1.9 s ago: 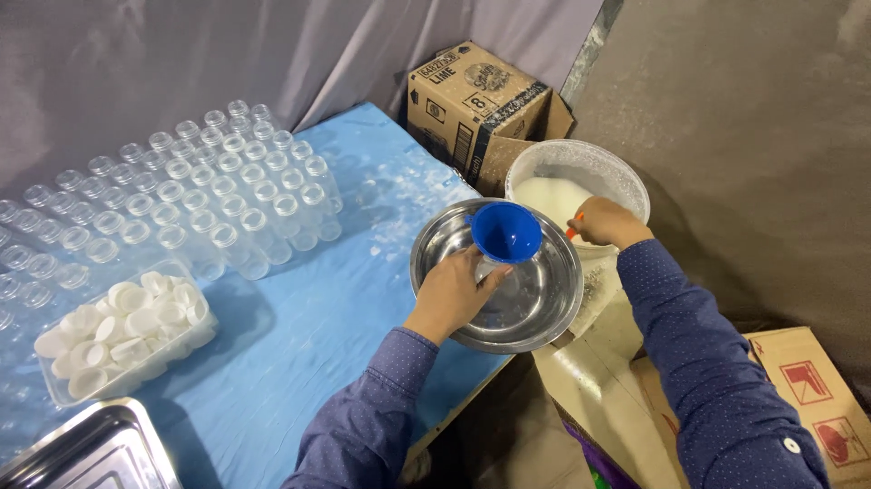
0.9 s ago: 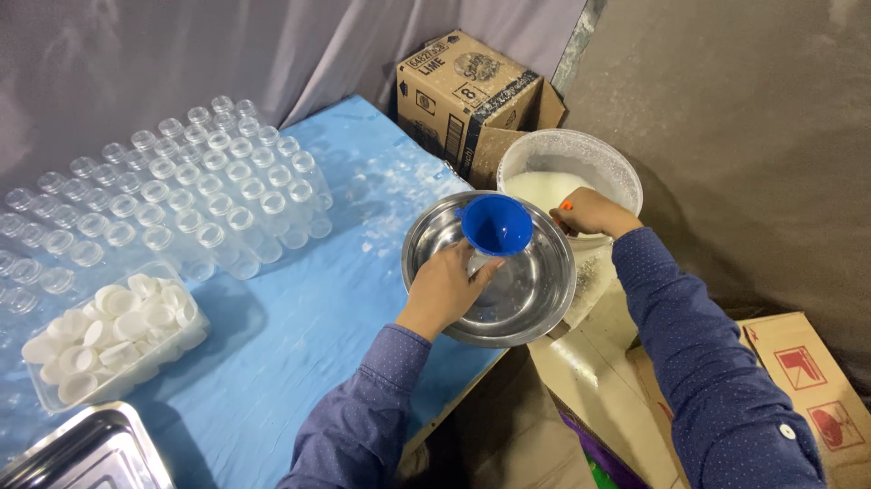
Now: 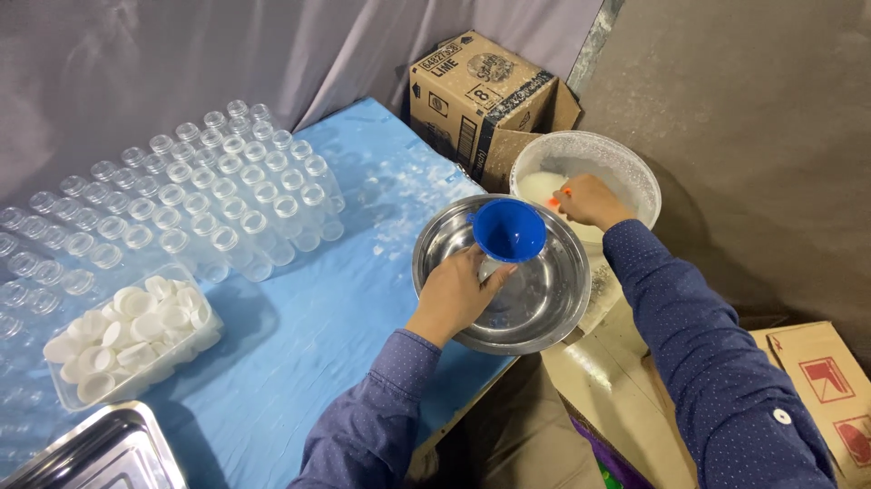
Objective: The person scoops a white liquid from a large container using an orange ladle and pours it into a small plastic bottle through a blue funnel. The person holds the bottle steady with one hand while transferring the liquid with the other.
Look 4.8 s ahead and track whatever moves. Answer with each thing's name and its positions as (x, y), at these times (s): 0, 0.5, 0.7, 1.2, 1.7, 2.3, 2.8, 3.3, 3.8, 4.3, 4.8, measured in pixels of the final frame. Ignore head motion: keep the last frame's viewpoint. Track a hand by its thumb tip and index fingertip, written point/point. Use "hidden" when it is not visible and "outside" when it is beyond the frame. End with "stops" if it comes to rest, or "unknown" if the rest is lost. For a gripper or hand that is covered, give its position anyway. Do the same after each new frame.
orange ladle: (555, 202) (570, 217) (572, 207) (577, 221) (589, 186) (591, 183) (578, 198) (617, 236) (658, 233) (645, 234) (631, 234)
right hand: (555, 196)/(559, 211) (571, 213)/(573, 217) (573, 195)/(582, 197) (577, 218)/(584, 233) (617, 182)/(603, 191) (630, 179)/(613, 182) (623, 188)/(602, 195) (657, 227)/(635, 230) (723, 231)/(689, 230) (706, 232)/(678, 232) (688, 234)/(662, 232)

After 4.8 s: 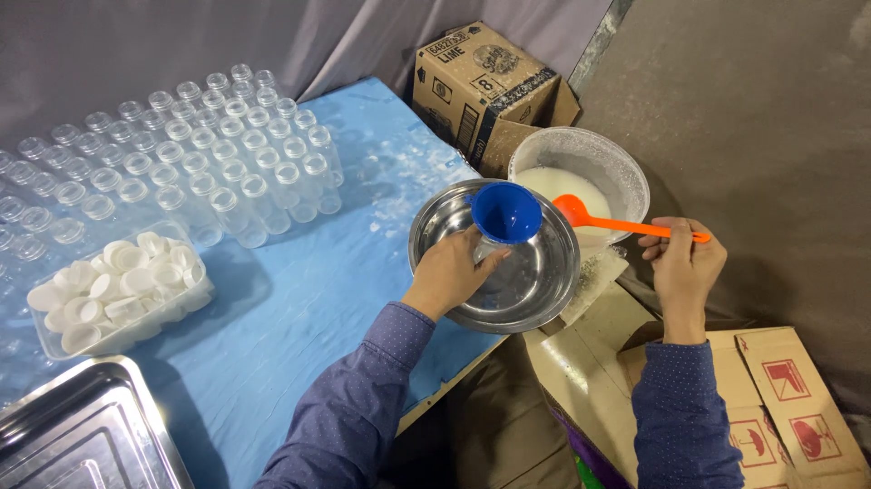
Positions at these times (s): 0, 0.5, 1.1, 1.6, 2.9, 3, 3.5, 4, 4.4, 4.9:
orange ladle: (622, 225) (655, 210) (641, 208) (587, 231) (596, 225) (588, 221) (580, 232) (581, 217) (584, 240) (584, 230)
left hand: (506, 253)/(483, 235) (506, 253)/(483, 225) (506, 253)/(484, 231) (505, 254)/(484, 231) (506, 254)/(484, 224) (506, 252)/(484, 223) (501, 257)/(487, 232) (504, 253)/(484, 224) (500, 255)/(476, 258) (505, 253)/(486, 229)
right hand: (675, 228)/(651, 225) (729, 214)/(695, 216) (745, 211)/(699, 217) (673, 228)/(636, 232) (676, 220)/(643, 225) (667, 213)/(632, 221) (665, 224)/(632, 230) (654, 221)/(628, 221) (666, 239)/(635, 241) (657, 244)/(633, 240)

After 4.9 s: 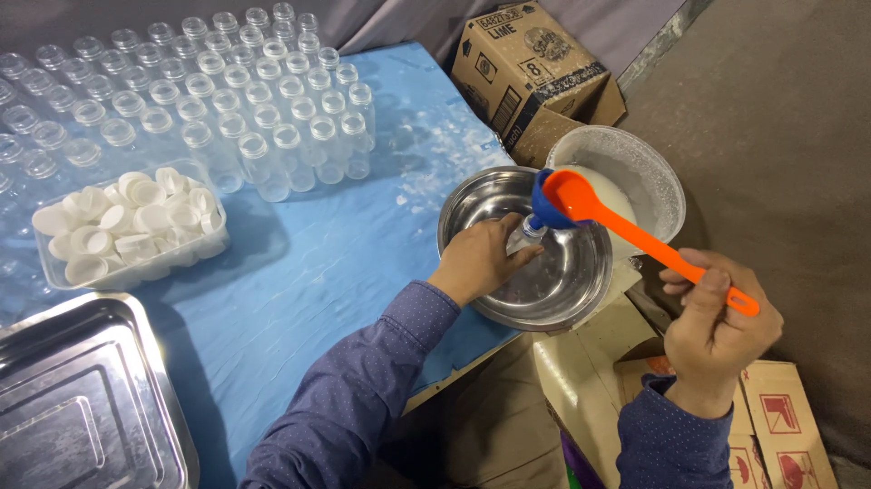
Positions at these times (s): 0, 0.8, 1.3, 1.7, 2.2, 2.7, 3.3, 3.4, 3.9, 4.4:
orange ladle: (637, 238) (635, 247) (615, 251) (637, 257) (632, 195) (599, 206) (605, 210) (606, 210) (598, 223) (596, 216)
left hand: (539, 249)/(520, 220) (540, 249)/(520, 216) (539, 250)/(518, 222) (544, 253)/(511, 234) (551, 250)/(526, 240) (553, 247)/(523, 230) (554, 242)/(525, 224) (554, 243)/(525, 226) stops
right hand: (719, 265)/(688, 256) (722, 293)/(689, 276) (672, 307)/(653, 284) (701, 316)/(674, 297) (671, 195)/(658, 198) (606, 197)/(598, 202) (606, 206)/(606, 215) (605, 214)/(601, 227) (606, 213)/(602, 226) (602, 210)/(598, 220)

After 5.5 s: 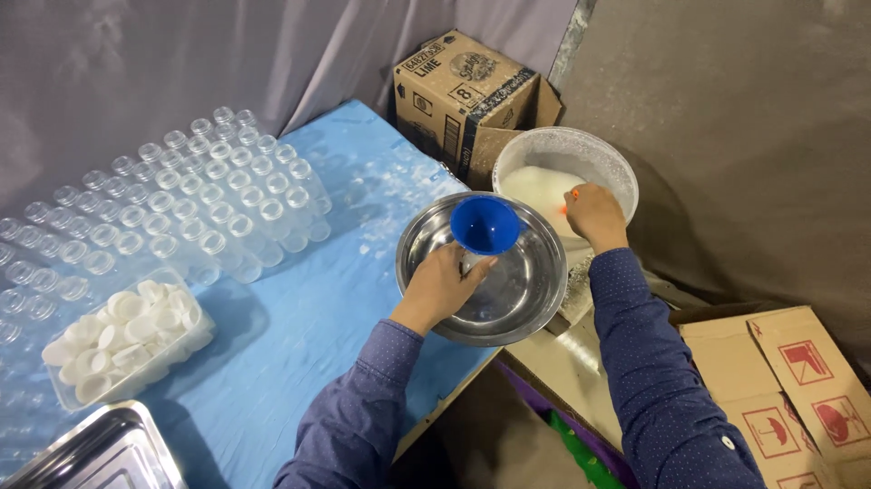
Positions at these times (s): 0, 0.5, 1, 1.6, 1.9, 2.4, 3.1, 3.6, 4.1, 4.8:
orange ladle: (565, 208) (561, 213) (549, 212) (554, 219) (556, 222) (560, 201) (575, 206) (574, 174) (573, 177) (600, 174)
left hand: (494, 262)/(471, 257) (492, 259)/(469, 259) (492, 259)/(469, 254) (489, 259)/(466, 264) (494, 260)/(466, 274) (507, 255)/(479, 267) (500, 257)/(474, 264) (490, 259)/(467, 264) (493, 262)/(466, 261) (495, 262)/(471, 252)
right hand: (567, 200)/(569, 207) (564, 201)/(565, 209) (552, 207)/(547, 219) (562, 195)/(570, 202) (560, 209)/(561, 221) (562, 190)/(564, 199) (578, 202)/(571, 211) (606, 165)/(591, 178) (613, 164)/(597, 175) (650, 163)/(632, 167)

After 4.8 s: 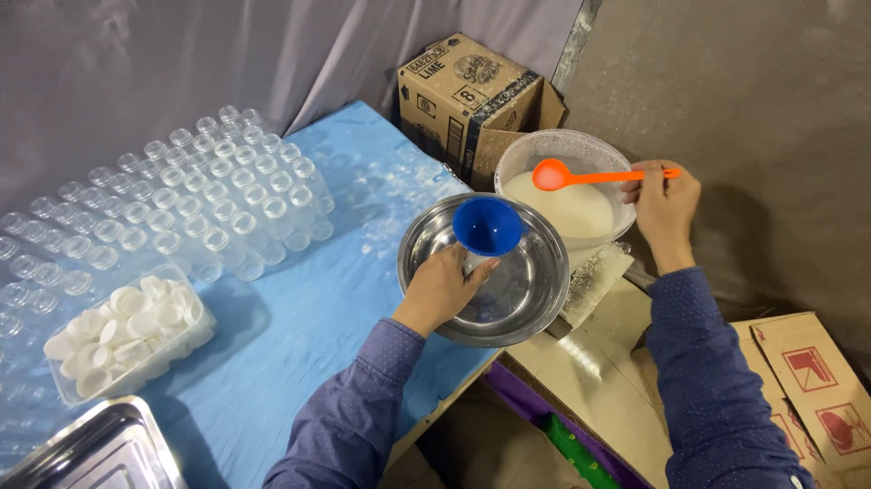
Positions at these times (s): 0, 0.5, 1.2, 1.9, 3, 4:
orange ladle: (600, 177) (602, 221) (636, 195) (620, 184) (574, 235) (574, 233)
left hand: (495, 263)/(471, 253) (491, 265)/(468, 255) (493, 264)/(470, 260) (492, 264)/(470, 251) (487, 263)/(473, 233) (489, 263)/(470, 231)
right hand: (650, 165)/(633, 169) (650, 206)/(630, 213) (700, 186)/(673, 190) (712, 161)/(671, 177) (642, 213)/(614, 225) (642, 217)/(619, 227)

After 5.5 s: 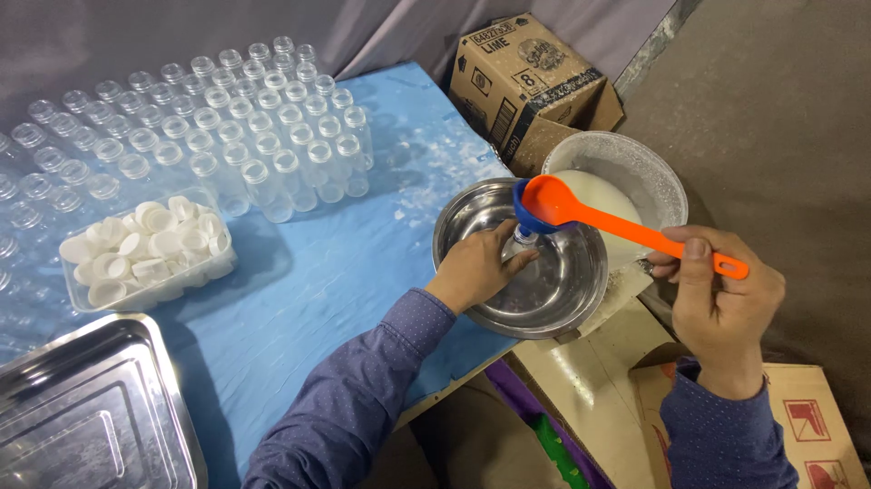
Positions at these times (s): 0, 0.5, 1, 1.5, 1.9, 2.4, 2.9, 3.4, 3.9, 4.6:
orange ladle: (623, 228) (626, 250) (611, 227) (635, 243) (619, 247) (623, 242) (613, 252) (663, 191) (604, 182) (598, 218)
blue funnel: (535, 211) (537, 226) (531, 210) (548, 222) (539, 224) (536, 221) (538, 216) stops
small clear plastic bottle: (519, 243) (509, 258) (518, 243) (520, 244) (510, 250) stops
left hand: (534, 254)/(515, 219) (528, 255)/(506, 254) (534, 255)/(517, 217) (535, 257)/(518, 217) (529, 255)/(509, 245) (530, 254)/(508, 244) (534, 255)/(516, 222) (535, 255)/(514, 224) (537, 252)/(513, 234) (534, 253)/(510, 230)
right hand: (696, 237)/(669, 236) (709, 248)/(676, 253) (672, 250)/(655, 237) (701, 259)/(682, 253) (687, 266)/(669, 258) (688, 284)/(669, 265) (676, 299)/(658, 279) (726, 224)/(705, 213) (618, 178)/(615, 180) (601, 206)/(596, 222)

